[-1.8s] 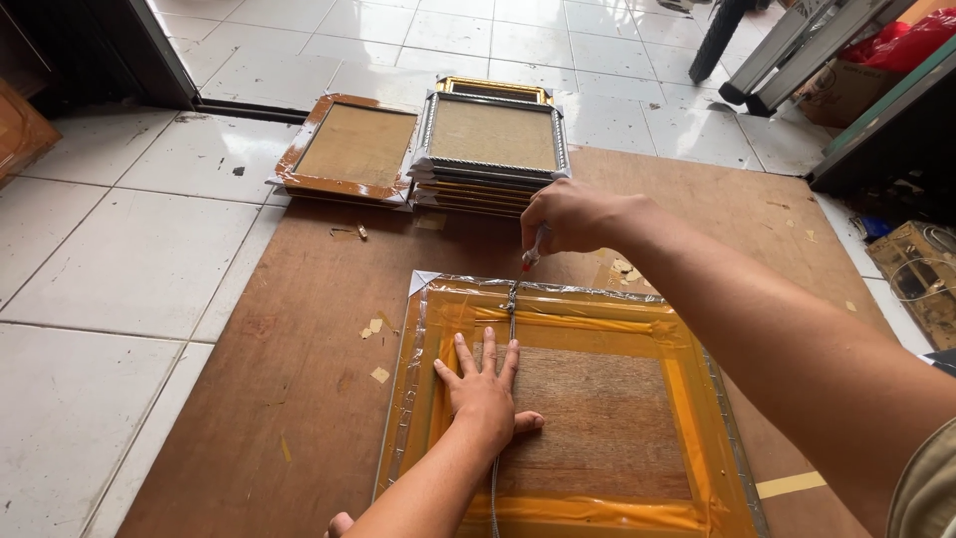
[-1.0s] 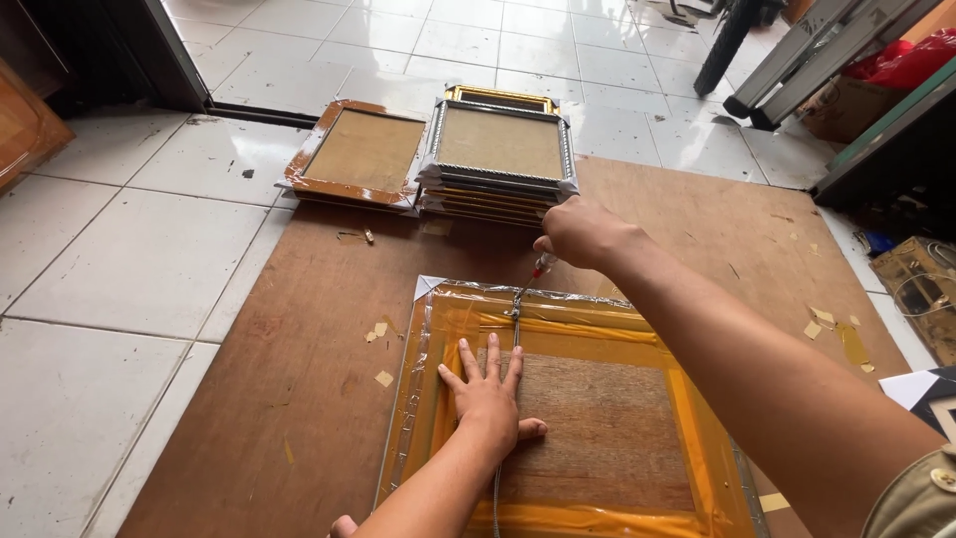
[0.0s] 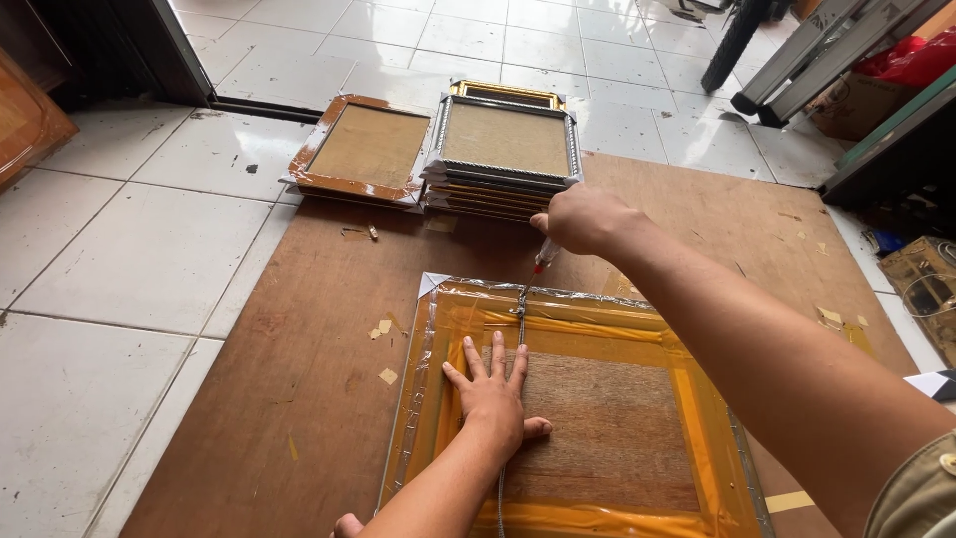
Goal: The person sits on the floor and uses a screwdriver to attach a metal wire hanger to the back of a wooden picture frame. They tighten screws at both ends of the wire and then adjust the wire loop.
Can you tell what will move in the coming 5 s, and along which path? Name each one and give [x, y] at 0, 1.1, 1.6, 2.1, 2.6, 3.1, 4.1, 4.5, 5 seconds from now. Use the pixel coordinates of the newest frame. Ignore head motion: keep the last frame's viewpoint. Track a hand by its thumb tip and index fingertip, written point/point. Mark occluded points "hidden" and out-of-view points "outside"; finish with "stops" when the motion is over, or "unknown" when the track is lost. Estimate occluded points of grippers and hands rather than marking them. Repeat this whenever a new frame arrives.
red and clear handled screwdriver: [542, 262] [543, 265] [544, 266] [542, 265] [545, 264] [538, 269] [534, 269] [544, 266] [551, 281]
right hand: [528, 217]/[567, 242] [540, 243]/[559, 250] [525, 259]/[545, 182] [556, 258]/[542, 260] [541, 227]/[563, 246] [523, 272]/[520, 185] [547, 235]/[541, 252] [558, 263]/[530, 240] [565, 280]/[571, 284]

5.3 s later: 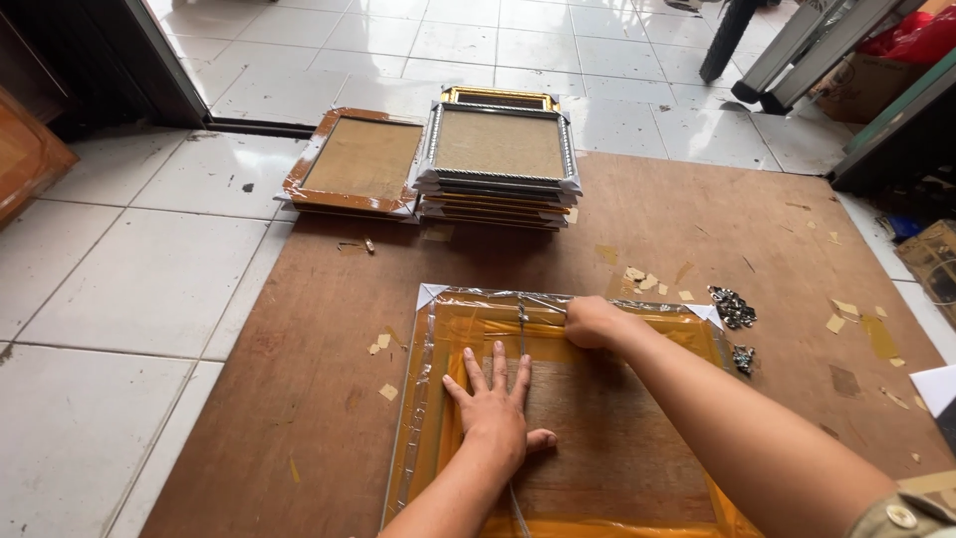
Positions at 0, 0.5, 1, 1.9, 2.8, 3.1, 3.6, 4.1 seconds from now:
red and clear handled screwdriver: [568, 312] [574, 337] [567, 340] [607, 381] [605, 400] [525, 345] [663, 363] [809, 377]
metal wire hanger: [511, 486] [511, 486] [509, 493] [499, 518] [493, 515] [501, 495] [515, 509] [567, 501]
left hand: [560, 439]/[527, 355] [560, 437]/[527, 358] [532, 405]/[517, 376] [564, 380]/[560, 365] [484, 382]/[487, 369] [487, 377]/[486, 373] [528, 399]/[523, 401] [561, 417]/[559, 417]
right hand: [576, 326]/[581, 336] [565, 354]/[582, 358] [556, 358]/[549, 356] [566, 382]/[559, 360] [572, 404]/[571, 399] [518, 354]/[511, 343] [646, 378]/[650, 377] [767, 371]/[767, 372]

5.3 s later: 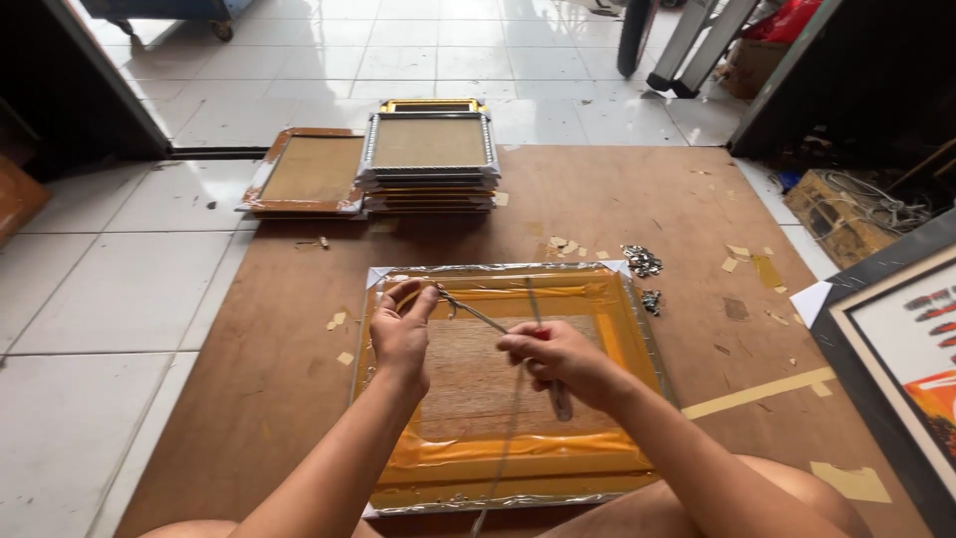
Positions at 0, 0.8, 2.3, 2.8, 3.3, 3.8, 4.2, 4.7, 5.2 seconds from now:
red and clear handled screwdriver: [544, 347] [566, 364] [539, 369] [532, 365] [533, 363] [544, 359] [537, 355] [549, 348] [539, 358]
metal wire hanger: [518, 374] [572, 351] [526, 396] [517, 405] [520, 408] [531, 398] [527, 415] stops
left hand: [431, 286]/[418, 282] [496, 328]/[484, 322] [485, 367]/[485, 375] [486, 375]/[482, 366] [489, 375]/[487, 365] [493, 374]/[490, 362] [485, 376]/[485, 359] [481, 363]/[475, 351] [488, 372]/[483, 353]
right hand: [507, 339]/[499, 342] [523, 361]/[519, 342] [501, 374]/[505, 369] [499, 386]/[523, 379] [503, 380]/[523, 374] [515, 361]/[533, 363] [499, 374]/[499, 354] [505, 353]/[511, 334] [496, 360]/[501, 344]

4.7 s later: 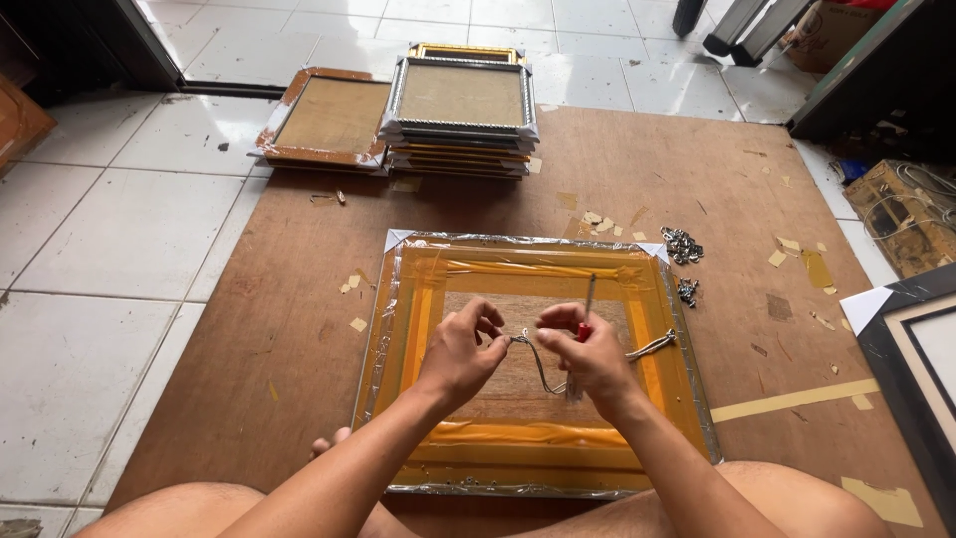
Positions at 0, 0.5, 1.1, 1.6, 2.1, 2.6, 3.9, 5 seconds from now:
left hand: [506, 343]/[501, 330] [513, 354]/[509, 333] [509, 344]/[516, 335] [507, 348]/[510, 348] [508, 344]/[510, 354] [513, 355]/[513, 334] [517, 343]/[522, 338] [516, 347]/[522, 340]
right hand: [534, 336]/[541, 315] [524, 342]/[529, 324] [532, 341]/[526, 330] [519, 356]/[529, 333] [524, 353]/[531, 337] [533, 355]/[536, 340] [522, 353]/[546, 342] [530, 346]/[541, 328]

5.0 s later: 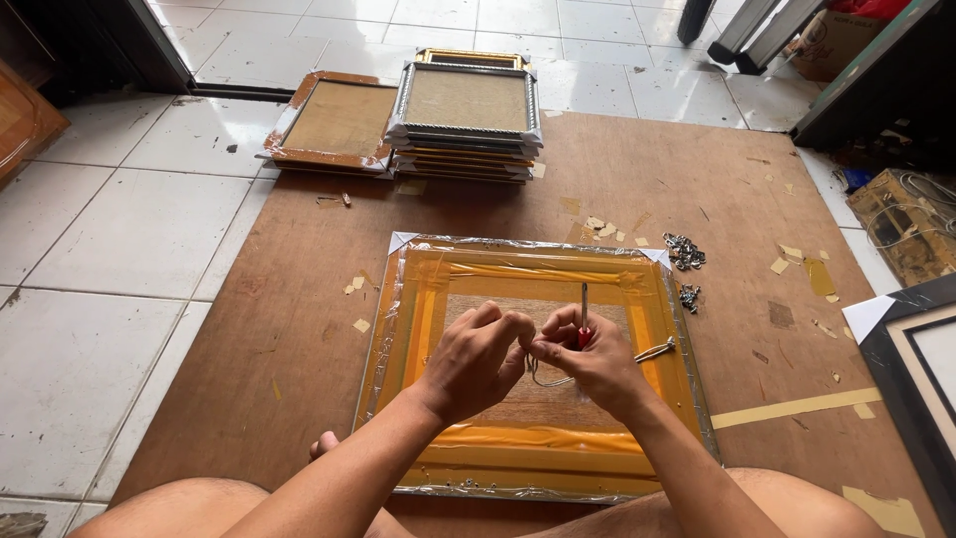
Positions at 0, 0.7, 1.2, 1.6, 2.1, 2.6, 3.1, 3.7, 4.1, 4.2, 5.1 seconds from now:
red and clear handled screwdriver: [584, 338] [583, 342] [617, 332] [583, 342] [587, 337] [594, 331] [556, 345] [580, 335] [575, 342] [571, 342] [563, 344]
metal wire hanger: [550, 384] [542, 387] [541, 389] [552, 390] [546, 370] [542, 389] [544, 395] [530, 391] [537, 394] stops
left hand: [518, 349]/[524, 342] [512, 350]/[521, 339] [499, 353]/[506, 329] [509, 341]/[507, 306] [519, 335]/[519, 312] [507, 334]/[514, 303] [505, 356]/[491, 342] [505, 327]/[515, 317] [531, 345]/[542, 335] [534, 347]/[543, 337] [522, 353]/[511, 316]
right hand: [532, 348]/[544, 331] [534, 342]/[541, 315] [578, 306]/[587, 307] [533, 336]/[531, 324] [535, 329]/[534, 313] [554, 322]/[550, 315] [526, 351]/[517, 339] [535, 324]/[541, 320] [543, 318]/[540, 338] [543, 317]/[538, 342] [533, 328]/[533, 353]

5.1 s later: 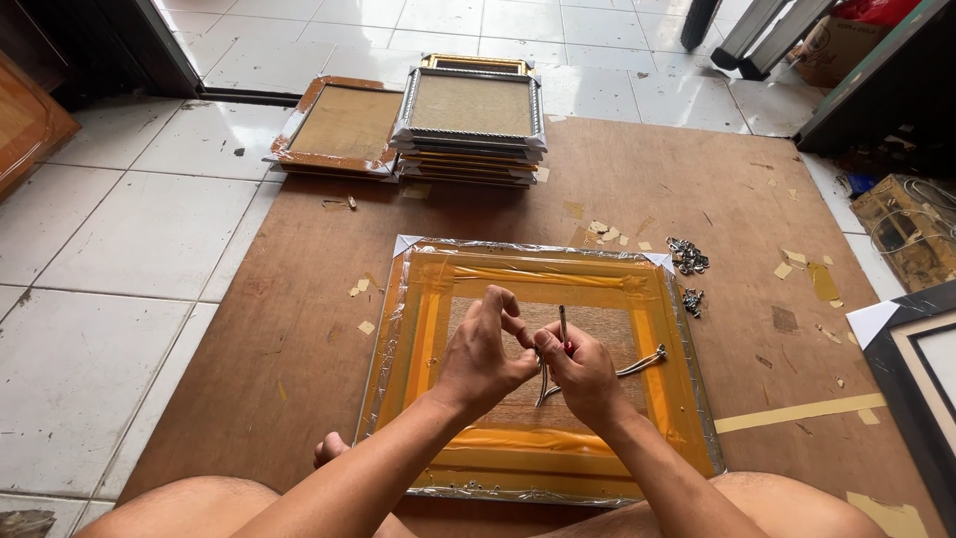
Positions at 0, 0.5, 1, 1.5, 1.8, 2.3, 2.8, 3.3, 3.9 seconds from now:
right hand: [538, 330]/[538, 355] [535, 328]/[537, 357] [531, 334]/[531, 363] [535, 326]/[528, 352] [535, 333]/[539, 353] [531, 337]/[534, 354] [527, 344]/[530, 356] [537, 328]/[534, 342] [560, 339]/[552, 339]

